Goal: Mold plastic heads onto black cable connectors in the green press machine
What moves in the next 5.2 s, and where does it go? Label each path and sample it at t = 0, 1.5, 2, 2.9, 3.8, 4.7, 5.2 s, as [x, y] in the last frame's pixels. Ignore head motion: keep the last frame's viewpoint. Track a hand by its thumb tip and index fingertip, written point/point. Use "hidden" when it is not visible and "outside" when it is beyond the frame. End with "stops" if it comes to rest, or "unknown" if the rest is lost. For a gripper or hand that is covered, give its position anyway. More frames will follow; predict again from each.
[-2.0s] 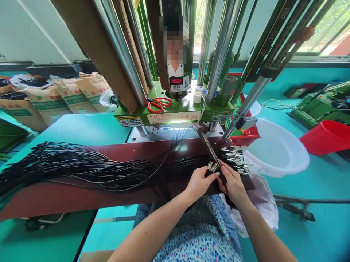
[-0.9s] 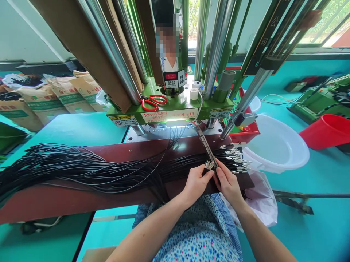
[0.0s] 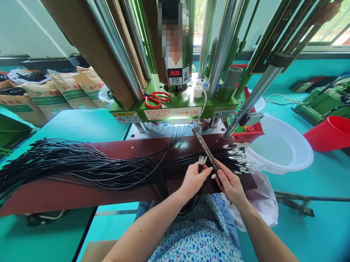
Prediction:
slotted metal jig bar: [208, 154] [210, 157] [208, 156] [209, 157] [209, 156] [211, 156] [193, 138]
small bunch of black cables with metal connectors: [201, 167] [203, 174] [203, 173] [203, 174] [203, 174] [206, 173] [195, 152]
left hand: [214, 166]/[208, 171] [199, 154]/[196, 160] [202, 158]/[199, 162] [197, 153]/[193, 159] [192, 150]/[188, 159] [193, 158]/[191, 152] [154, 150]/[158, 145]
right hand: [218, 170]/[214, 160] [218, 168]/[214, 160] [218, 169]/[213, 160] [219, 170]/[213, 162] [220, 170]/[214, 162] [220, 170]/[216, 162] [203, 140]/[199, 139]

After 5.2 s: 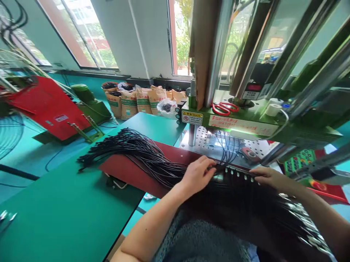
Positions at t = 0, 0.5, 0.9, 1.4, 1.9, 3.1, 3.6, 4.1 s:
large bundle of black cables: [156, 162] [161, 164] [143, 148] [146, 147] [125, 164] [139, 168] stops
left hand: [212, 168]/[214, 165] [97, 157]/[104, 140] [117, 140]/[123, 127] [127, 138]/[135, 135] [91, 147]/[95, 146] [185, 166]/[195, 159] unknown

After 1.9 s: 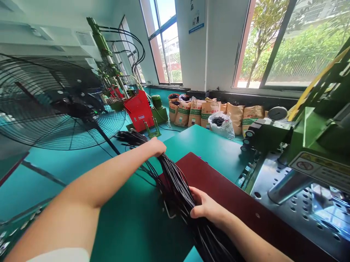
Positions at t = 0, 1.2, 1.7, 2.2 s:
large bundle of black cables: [179, 189] [196, 209] stops
left hand: [156, 156]/[159, 156] outside unknown
right hand: [195, 215]/[181, 188] outside unknown

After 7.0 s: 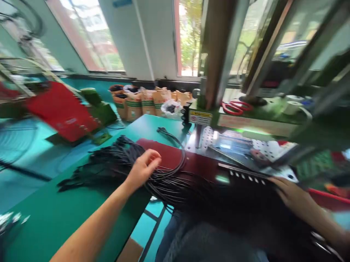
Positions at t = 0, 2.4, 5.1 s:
small bunch of black cables with metal connectors: [242, 188] [238, 158] [245, 160]
left hand: [160, 158]/[161, 158] [210, 191]/[215, 162] [227, 143]/[227, 139]
right hand: [276, 184]/[269, 181] [250, 145]/[249, 143] [251, 148]/[248, 149]

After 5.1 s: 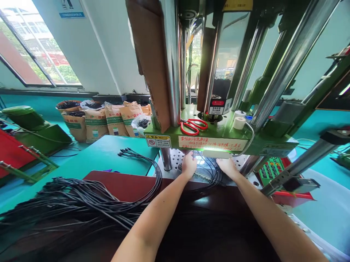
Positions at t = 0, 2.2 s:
small bunch of black cables with metal connectors: [214, 173] [209, 180]
left hand: [195, 159]/[195, 154] [205, 155]/[208, 157]
right hand: [218, 159]/[216, 160] [207, 156]/[204, 156]

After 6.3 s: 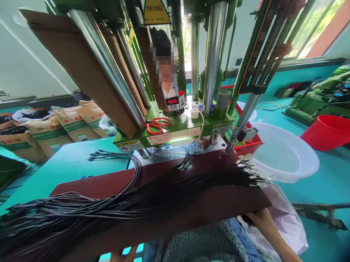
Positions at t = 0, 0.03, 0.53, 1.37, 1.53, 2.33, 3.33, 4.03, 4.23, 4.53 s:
handful of black cables with metal connectors: hidden hidden hidden hidden hidden [261, 174] [275, 186] [277, 179] stops
right hand: [245, 206]/[246, 205] [245, 206]/[246, 205] [243, 206]/[243, 202] outside/[221, 241] [221, 220]/[207, 199] [243, 163]/[234, 162] [266, 181]/[252, 164] [296, 171]/[288, 166] [297, 171]/[295, 168] [297, 171]/[290, 162]

